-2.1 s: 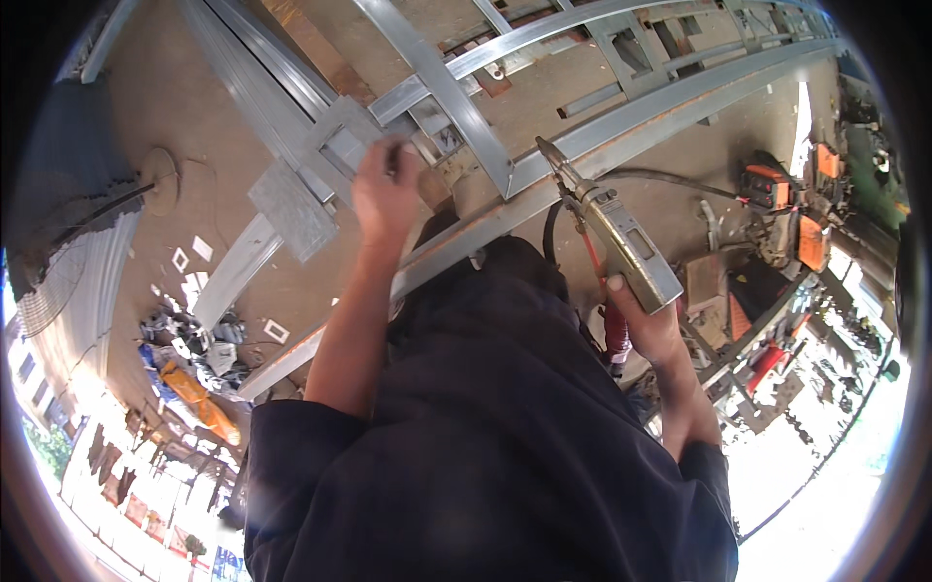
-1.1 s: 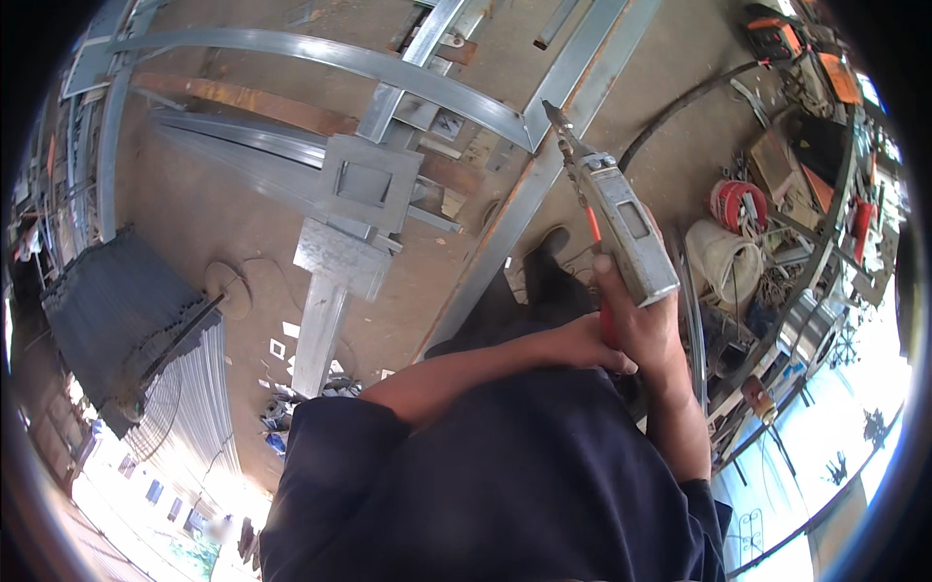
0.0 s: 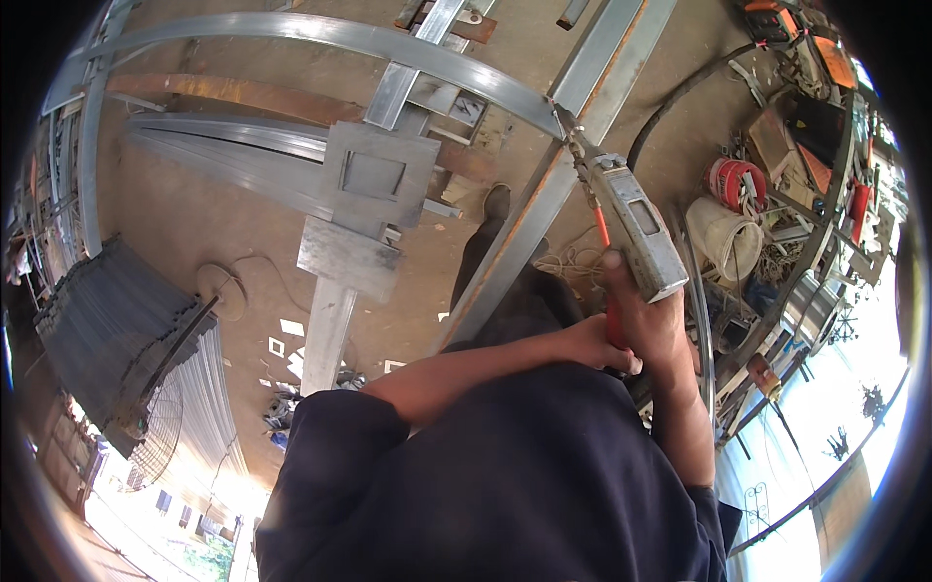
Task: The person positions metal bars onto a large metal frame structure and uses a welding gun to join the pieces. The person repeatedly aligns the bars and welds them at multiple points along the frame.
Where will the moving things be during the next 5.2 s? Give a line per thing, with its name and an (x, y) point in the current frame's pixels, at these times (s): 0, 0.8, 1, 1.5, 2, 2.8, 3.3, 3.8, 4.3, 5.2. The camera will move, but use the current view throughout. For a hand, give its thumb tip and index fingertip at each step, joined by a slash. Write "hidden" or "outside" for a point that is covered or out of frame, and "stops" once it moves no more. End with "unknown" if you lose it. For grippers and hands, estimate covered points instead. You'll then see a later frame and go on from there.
handheld welding gun: (631, 218) (637, 225) (661, 232) (650, 219) (644, 225) (634, 221) (629, 222) (628, 222) (626, 220) (631, 246)
left hand: (628, 372)/(636, 357) (632, 374)/(632, 364) (630, 375)/(631, 364) (621, 375)/(622, 364) (617, 384)/(620, 375) (614, 379)/(629, 366) (614, 381)/(623, 373) (611, 381)/(626, 367) (610, 380)/(623, 366) (610, 389)/(618, 377)
right hand: (604, 259)/(623, 220) (616, 264)/(620, 246) (628, 275)/(628, 257) (610, 264)/(617, 252) (601, 260)/(617, 241) (592, 249)/(605, 242) (593, 252)/(609, 234) (592, 252)/(606, 240) (591, 251)/(603, 245) (595, 276)/(613, 251)

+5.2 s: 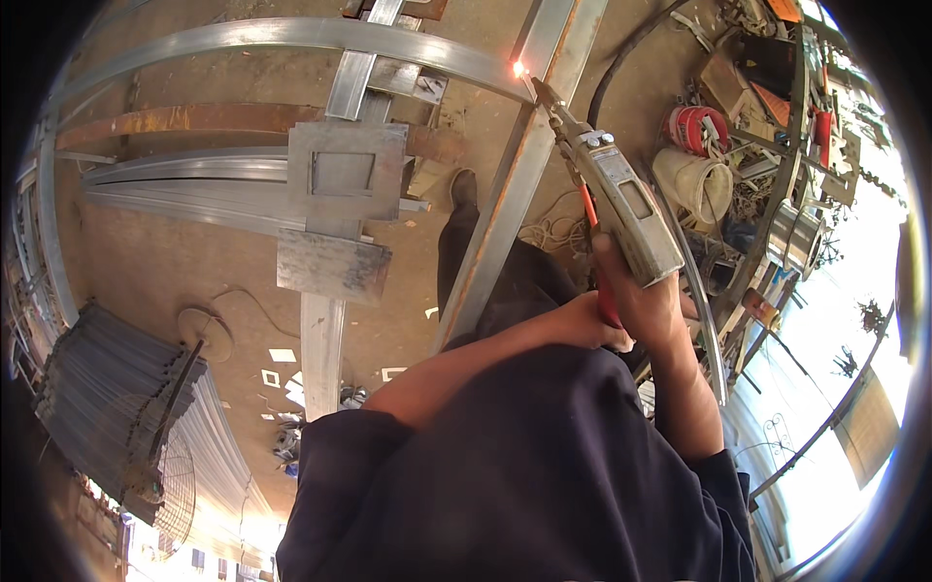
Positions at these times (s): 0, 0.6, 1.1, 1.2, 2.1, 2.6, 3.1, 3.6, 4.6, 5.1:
handheld welding gun: (619, 199) (608, 188) (606, 191) (604, 189) (603, 189) (605, 193) (608, 195) (612, 202) (613, 212) (632, 186)
left hand: (624, 348)/(629, 334) (622, 339)/(628, 328) (618, 340)/(626, 327) (617, 339)/(625, 328) (617, 339)/(625, 327) (618, 341)/(625, 328) (620, 342)/(626, 331) (621, 345)/(627, 333) (622, 351)/(629, 335) (654, 323)/(646, 315)
right hand: (594, 234)/(606, 206) (585, 231)/(600, 187) (582, 228)/(601, 192) (582, 228)/(599, 190) (583, 223)/(602, 179) (579, 232)/(598, 187) (587, 228)/(604, 189) (586, 240)/(608, 190) (591, 251)/(606, 206) (620, 226)/(620, 203)

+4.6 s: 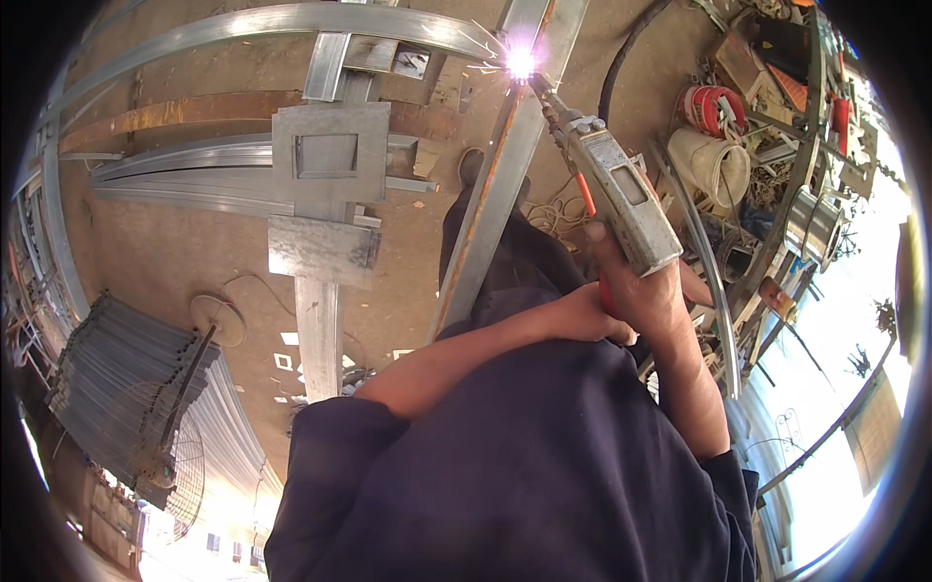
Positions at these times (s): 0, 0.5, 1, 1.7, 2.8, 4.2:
handheld welding gun: (616, 189) (635, 160) (642, 142) (634, 150) (625, 175) (617, 175)
left hand: (627, 341)/(635, 323) (661, 311)/(653, 303) (679, 295)/(672, 288) (671, 307)/(674, 288) (653, 318)/(662, 290) (648, 318)/(653, 298)
right hand: (588, 231)/(606, 181) (620, 204)/(621, 178) (637, 178)/(630, 176) (630, 182)/(625, 165) (604, 211)/(613, 169) (591, 210)/(609, 162)

